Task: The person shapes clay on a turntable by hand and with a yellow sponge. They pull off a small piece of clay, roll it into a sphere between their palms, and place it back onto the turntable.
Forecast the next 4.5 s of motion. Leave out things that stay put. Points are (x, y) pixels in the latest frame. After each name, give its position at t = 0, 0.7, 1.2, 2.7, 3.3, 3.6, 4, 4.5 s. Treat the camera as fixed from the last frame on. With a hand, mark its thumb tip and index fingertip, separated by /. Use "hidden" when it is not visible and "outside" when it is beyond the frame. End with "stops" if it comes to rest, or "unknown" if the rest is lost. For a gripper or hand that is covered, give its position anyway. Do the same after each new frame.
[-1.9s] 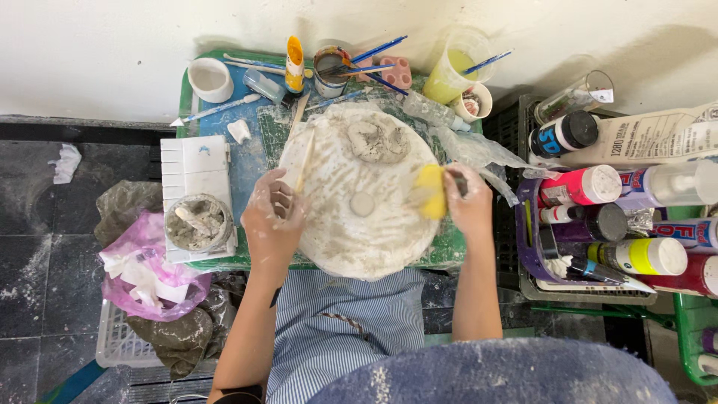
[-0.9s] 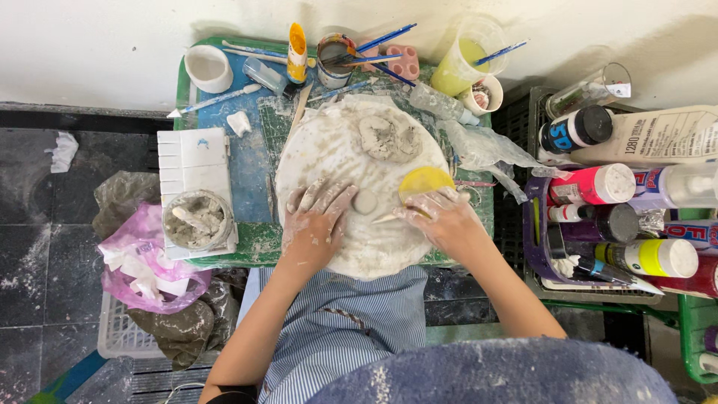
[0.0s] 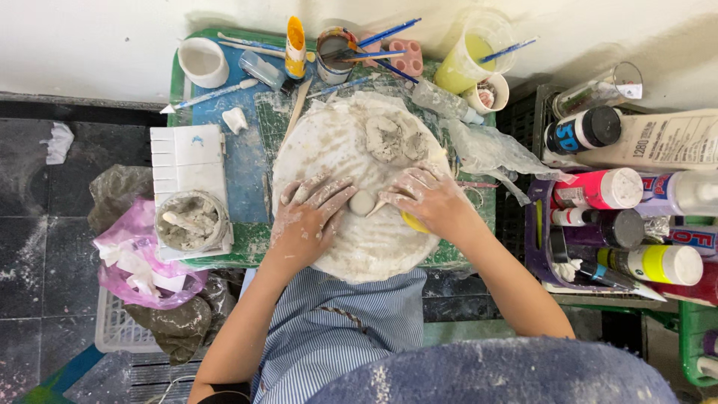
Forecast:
yellow sponge: (414, 221) (414, 221) (414, 221) (375, 233) (370, 247) (488, 153) (474, 41) (514, 51)
wooden modeling tool: (384, 203) (408, 224) (370, 238) hidden hidden (384, 260) stops
small round clay piece: (361, 202) (354, 205) (336, 211) (351, 233) (354, 235) (350, 236) (353, 233) (349, 226)
left hand: (338, 219)/(352, 187) (355, 221)/(366, 187) (343, 230)/(341, 194) (358, 254)/(359, 216) (361, 257)/(360, 217) (360, 257)/(358, 217) (360, 254)/(360, 218) (356, 246)/(358, 211)
right hand: (405, 208)/(384, 195) (408, 230)/(407, 216) (372, 247)/(373, 231) (390, 233)/(405, 197) (384, 239)/(379, 226) (511, 135)/(509, 128) (475, 51)/(465, 36) (500, 53)/(519, 28)

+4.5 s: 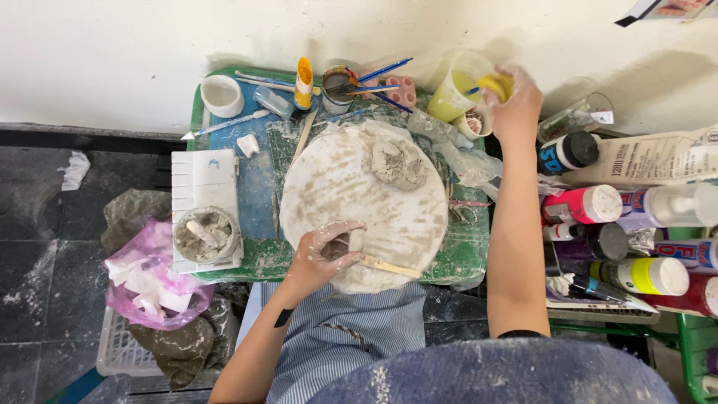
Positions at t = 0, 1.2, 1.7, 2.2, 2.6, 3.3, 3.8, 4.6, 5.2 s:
yellow sponge: (496, 86) (386, 241) (385, 236) (382, 242) (386, 245) (369, 250) (373, 254) (376, 262) (382, 240)
small round clay piece: (356, 240) (362, 248) (361, 246) (361, 240) (359, 241) (350, 241) (344, 235) stops
left hand: (362, 259)/(363, 226) (367, 268)/(367, 232) (366, 266)/(363, 230) (367, 265)/(364, 224) (366, 264)/(361, 220) (361, 265)/(357, 227) (352, 251)/(343, 213) (348, 246)/(336, 212) (351, 249)/(343, 216)
right hand: (486, 89)/(500, 68) (403, 253)/(406, 260) (399, 252)/(410, 263) (391, 254)/(401, 266) (395, 256)/(405, 269) (380, 256)/(397, 272) (374, 253)/(388, 246) (384, 258)/(394, 247) (353, 257)/(358, 242)

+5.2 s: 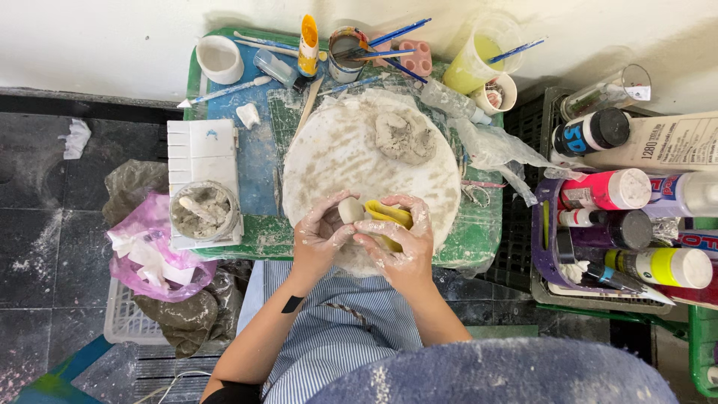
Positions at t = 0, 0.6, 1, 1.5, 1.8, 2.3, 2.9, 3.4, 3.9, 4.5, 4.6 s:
yellow sponge: (388, 221) (443, 144) (466, 166) (374, 241) (374, 228) (383, 219) (424, 215) (447, 208) (419, 154) stops
small round clay piece: (350, 210) (346, 209) (337, 202) (343, 217) (344, 212) (357, 216) (369, 204) stops
left hand: (355, 228)/(347, 193) (348, 224)/(343, 191) (336, 215)/(333, 183) (352, 240)/(343, 199) (353, 230)/(343, 188) (362, 234)/(338, 176) (385, 237)/(376, 180) (365, 222)/(376, 180) (364, 220)/(358, 170) (360, 233)/(347, 188) (355, 234)/(350, 195)
right hand: (356, 238)/(362, 222) (419, 151)/(425, 146) (449, 166)/(467, 138) (363, 243)/(360, 232) (366, 234)/(367, 219) (376, 219)/(373, 210) (420, 202)/(423, 190) (450, 206)/(453, 194) (405, 211)/(407, 192) (369, 220)/(384, 190) (369, 216)/(382, 189)

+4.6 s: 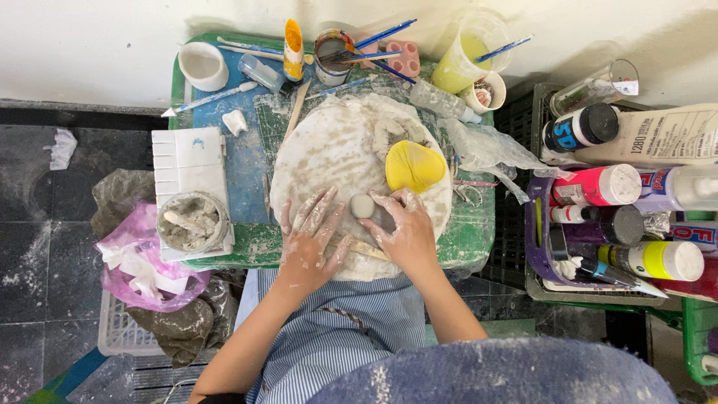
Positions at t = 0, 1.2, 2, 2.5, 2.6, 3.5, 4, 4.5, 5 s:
wooden modeling tool: (368, 249) (393, 205) (417, 200) (407, 198) (408, 196) (389, 213) (403, 207) (424, 239) (401, 215)
left hand: (348, 242)/(341, 203) (337, 236)/(344, 203) (325, 238)/(305, 194) (335, 234)/(326, 196) (339, 228)/(334, 195) (363, 227)/(348, 181) (359, 242)/(349, 198) (357, 253)/(343, 208) (355, 242)/(344, 198)
right hand: (361, 222)/(373, 195) (392, 219)/(402, 197) (317, 210)/(315, 165) (421, 208)/(422, 201) (416, 200)/(431, 189) (403, 228)/(399, 209) (408, 219)/(414, 204) (435, 251)/(435, 236) (423, 223)/(418, 212)

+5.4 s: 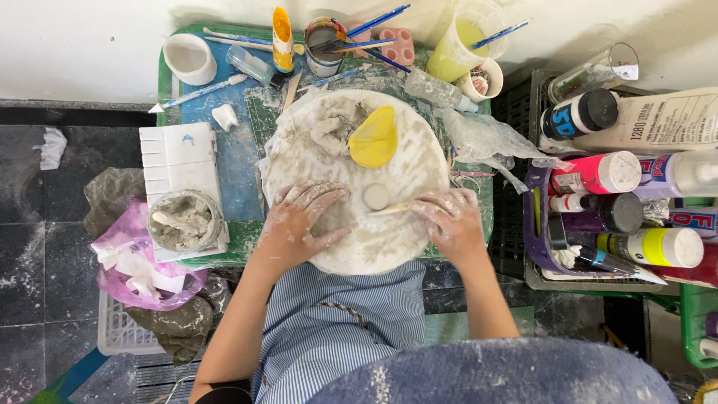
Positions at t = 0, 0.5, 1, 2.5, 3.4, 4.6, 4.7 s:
wooden modeling tool: (398, 209) (395, 201) (428, 196) (409, 205) stops
small round clay piece: (376, 196) (376, 196) (372, 198) (376, 244) (317, 274) (320, 273) (320, 268)
left hand: (346, 235)/(344, 192) (345, 208)/(342, 175) (377, 222)/(371, 182) (367, 247)/(363, 216) (260, 205)/(335, 157) (264, 218)/(335, 159) (259, 216)/(331, 157)
right hand: (430, 218)/(414, 206) (424, 202)/(409, 192) (434, 201)/(437, 193) (370, 244)/(377, 214) (327, 268)/(340, 218) (346, 280)/(349, 223) (350, 277)/(354, 218)

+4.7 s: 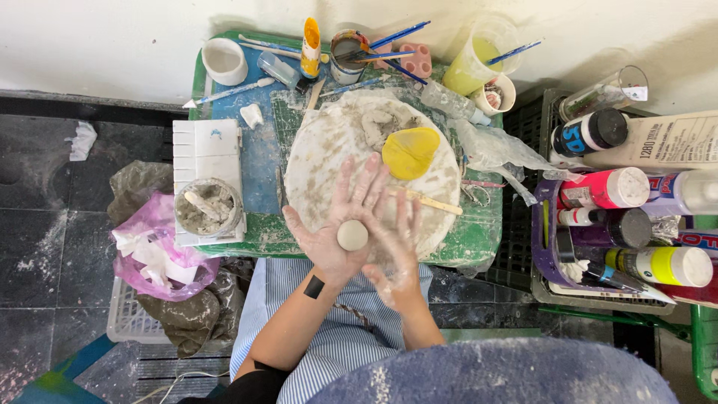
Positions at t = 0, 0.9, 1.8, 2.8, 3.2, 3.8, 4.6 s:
small round clay piece: (352, 235) (362, 236) (358, 234) (367, 236) (368, 240) (359, 241) (362, 243)
left hand: (281, 206)/(352, 155) (311, 189)/(375, 160) (295, 231)/(332, 155) (300, 209)/(357, 154) (327, 241)/(348, 169) (371, 227)/(344, 180) (364, 325)/(366, 244)
right hand: (364, 268)/(370, 215) (482, 242)/(487, 165) (365, 260)/(366, 220) (356, 261)/(366, 213) (359, 262)/(374, 213) (406, 252)/(386, 204) (361, 267)/(366, 231)

